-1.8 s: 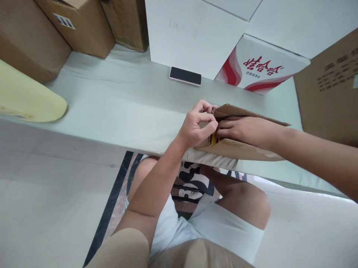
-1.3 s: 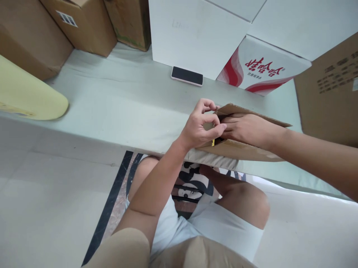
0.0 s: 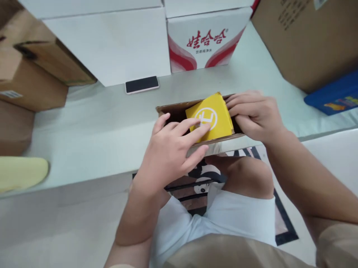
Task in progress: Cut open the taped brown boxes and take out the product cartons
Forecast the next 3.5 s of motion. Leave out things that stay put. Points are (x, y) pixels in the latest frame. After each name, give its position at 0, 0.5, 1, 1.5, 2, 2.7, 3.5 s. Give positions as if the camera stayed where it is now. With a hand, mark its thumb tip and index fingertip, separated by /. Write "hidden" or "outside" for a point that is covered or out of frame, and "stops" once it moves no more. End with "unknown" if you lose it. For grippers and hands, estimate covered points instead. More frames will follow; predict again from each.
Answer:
open brown cardboard box: (199, 123) (186, 118) (191, 126) (192, 125) (187, 117) (186, 113) (139, 100)
yellow product carton: (209, 119) (218, 113) (217, 112) (214, 106) (209, 94) (182, 31) (144, 170)
left hand: (204, 147)/(210, 130) (230, 127)/(235, 108) (227, 116)/(224, 110) (237, 114)/(201, 104) unknown
right hand: (232, 115)/(215, 123) (238, 114)/(223, 118) (247, 114)/(238, 119) (245, 114)/(237, 119) (225, 137)/(235, 101) (209, 143)/(226, 104) (182, 126)/(176, 123)

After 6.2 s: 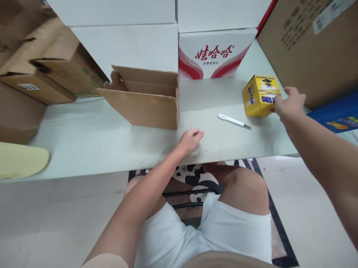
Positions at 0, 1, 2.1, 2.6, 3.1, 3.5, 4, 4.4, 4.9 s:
open brown cardboard box: (145, 100) (145, 100) (186, 91) (269, 89) (266, 73) (255, 56) (246, 71) stops
yellow product carton: (261, 95) (245, 67) (233, 60) (233, 60) (233, 60) hidden hidden hidden hidden
left hand: (202, 134)/(198, 141) (203, 145)/(201, 152) (188, 143)/(189, 149) (192, 143)/(191, 150) (194, 142)/(193, 149) (196, 137)/(190, 142) (187, 141)/(177, 143) (162, 140)/(148, 144) (144, 138)/(131, 143)
right hand: (273, 98)/(279, 90) (240, 87)/(256, 64) (201, 107)/(209, 102) (290, 105)/(301, 105) (281, 89)/(294, 84) (261, 59)/(282, 33) unknown

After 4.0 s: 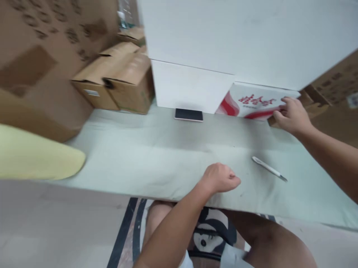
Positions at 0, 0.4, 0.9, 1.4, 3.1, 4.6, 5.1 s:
taped brown cardboard box: (133, 82) (133, 82) (133, 82) (128, 88) (236, 156) (250, 159) (250, 158)
left hand: (233, 180)/(224, 181) (210, 174)/(198, 176) (195, 168)/(183, 172) (196, 165)/(184, 168) (217, 155)/(210, 131) (216, 149)/(212, 134) (216, 149)/(214, 135)

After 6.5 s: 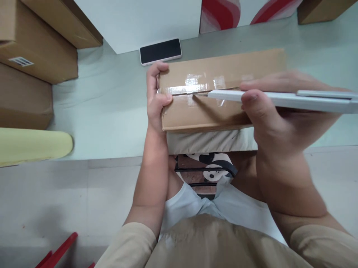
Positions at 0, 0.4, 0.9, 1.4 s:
white utility knife: (285, 100) (314, 110) (345, 89) (340, 93)
left hand: (170, 98)/(164, 69) (164, 94)/(164, 69) (169, 100)/(163, 68) (170, 99)/(163, 68)
right hand: (241, 88)/(236, 91) (275, 86)/(259, 107) unknown

